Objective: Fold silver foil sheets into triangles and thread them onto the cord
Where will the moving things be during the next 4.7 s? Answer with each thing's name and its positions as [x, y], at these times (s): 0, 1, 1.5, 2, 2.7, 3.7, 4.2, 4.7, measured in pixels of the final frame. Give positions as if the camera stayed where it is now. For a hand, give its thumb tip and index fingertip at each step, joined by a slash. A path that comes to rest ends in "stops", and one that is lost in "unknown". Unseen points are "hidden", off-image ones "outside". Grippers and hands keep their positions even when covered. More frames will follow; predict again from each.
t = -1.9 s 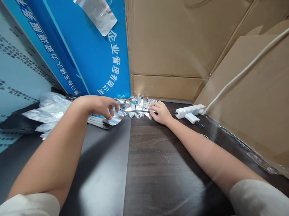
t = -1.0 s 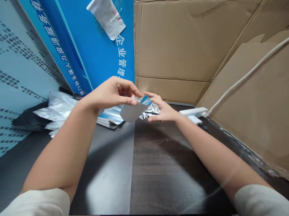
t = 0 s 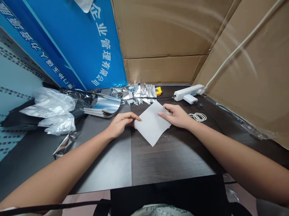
silver foil sheet with white backing: [153, 124] [147, 114] [147, 114] [147, 120] [148, 132] [148, 135] stops
left hand: [136, 119]/[140, 120] [140, 119]/[140, 121] [142, 121]/[137, 116] [145, 121]/[137, 106] [145, 124]/[143, 110] [145, 124]/[143, 116] stops
right hand: [157, 114]/[161, 115] [163, 132]/[152, 118] [152, 117]/[156, 118] [150, 118]/[156, 105] [146, 127]/[148, 114] [143, 129]/[145, 118] [145, 124]/[149, 122] [146, 124]/[149, 122]

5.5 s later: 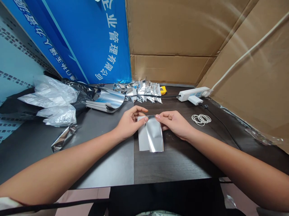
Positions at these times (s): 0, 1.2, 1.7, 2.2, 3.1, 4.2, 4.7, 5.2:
silver foil sheet with white backing: [150, 134] [146, 126] [146, 131] [147, 131] [149, 129] [151, 129] [151, 131] [150, 135]
left hand: [150, 120]/[147, 112] [140, 115]/[141, 111] [144, 120]/[144, 118] [150, 134]/[148, 124] [150, 141]/[151, 134] [149, 141]/[152, 134] [151, 141]/[153, 132] [144, 121]/[144, 122]
right hand: [153, 117]/[157, 124] [156, 129]/[150, 118] [153, 134]/[144, 125] [152, 136]/[146, 121] [159, 141]/[150, 118] [151, 115]/[146, 104] [151, 120]/[150, 116] [152, 126]/[146, 129]

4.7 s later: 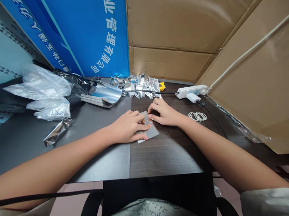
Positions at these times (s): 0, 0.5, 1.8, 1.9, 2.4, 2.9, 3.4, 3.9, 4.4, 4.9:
silver foil sheet with white backing: [148, 127] [146, 131] [145, 116] [145, 115] [147, 116] [145, 118] stops
left hand: [148, 137]/[149, 129] [141, 117]/[141, 118] [140, 122]/[139, 120] [140, 122]/[139, 121] [137, 125]/[144, 124] [140, 127]/[148, 127] [141, 129]/[146, 128] [140, 129]/[144, 129] [138, 125]/[143, 130] [136, 127]/[141, 133]
right hand: [148, 116]/[147, 113] [149, 123]/[143, 125] [151, 117]/[151, 114] [152, 117]/[152, 116] [159, 117]/[152, 118] [151, 120]/[150, 118] [151, 123]/[146, 114] [147, 125]/[147, 112] stops

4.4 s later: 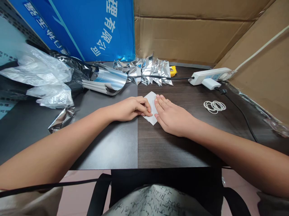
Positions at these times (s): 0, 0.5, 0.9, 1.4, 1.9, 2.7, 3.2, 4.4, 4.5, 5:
silver foil sheet with white backing: [152, 108] [152, 107] [150, 114] [151, 112] [151, 112] [151, 113] [148, 118] [154, 116] [155, 117] [152, 114]
left hand: [146, 114]/[151, 119] [143, 116]/[148, 123] [145, 124]/[150, 130] [145, 126]/[151, 131] [143, 125]/[151, 130] [149, 129]/[152, 135] [145, 115]/[151, 115] [149, 123]/[149, 128] [149, 125]/[149, 130] [152, 124]/[151, 130]
right hand: [155, 115]/[155, 101] [154, 115]/[154, 101] [154, 116]/[143, 103] [155, 116]/[147, 100] [155, 113]/[149, 104] [153, 116]/[146, 103] [153, 122]/[146, 103] [153, 122]/[146, 99] [153, 122]/[145, 101] [153, 124]/[143, 106]

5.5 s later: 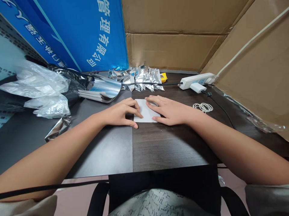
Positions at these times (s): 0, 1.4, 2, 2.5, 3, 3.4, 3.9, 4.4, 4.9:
left hand: [138, 128]/[143, 120] [142, 112]/[144, 111] [144, 121]/[149, 119] [144, 123]/[150, 122] [144, 126]/[151, 123] stops
right hand: [153, 119]/[145, 105] [147, 120]/[143, 115] [150, 117]/[146, 115] [151, 118]/[148, 116] [150, 118]/[149, 117] [152, 119]/[150, 117] stops

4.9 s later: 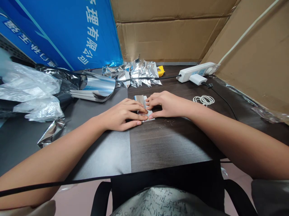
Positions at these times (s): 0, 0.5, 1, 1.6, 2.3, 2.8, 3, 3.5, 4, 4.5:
silver foil sheet with white backing: [144, 108] [144, 109] [143, 109] [143, 108] [141, 109] [143, 109] [143, 109] [142, 109] [143, 116] [144, 123]
right hand: [149, 116]/[149, 113] [148, 117]/[146, 112] [146, 117]/[146, 115] [145, 116]/[143, 115] [145, 117]/[145, 118] [145, 117]/[144, 116] [145, 117]/[144, 116] [144, 118]/[146, 115] [148, 112]/[151, 112] [146, 120]/[147, 122]

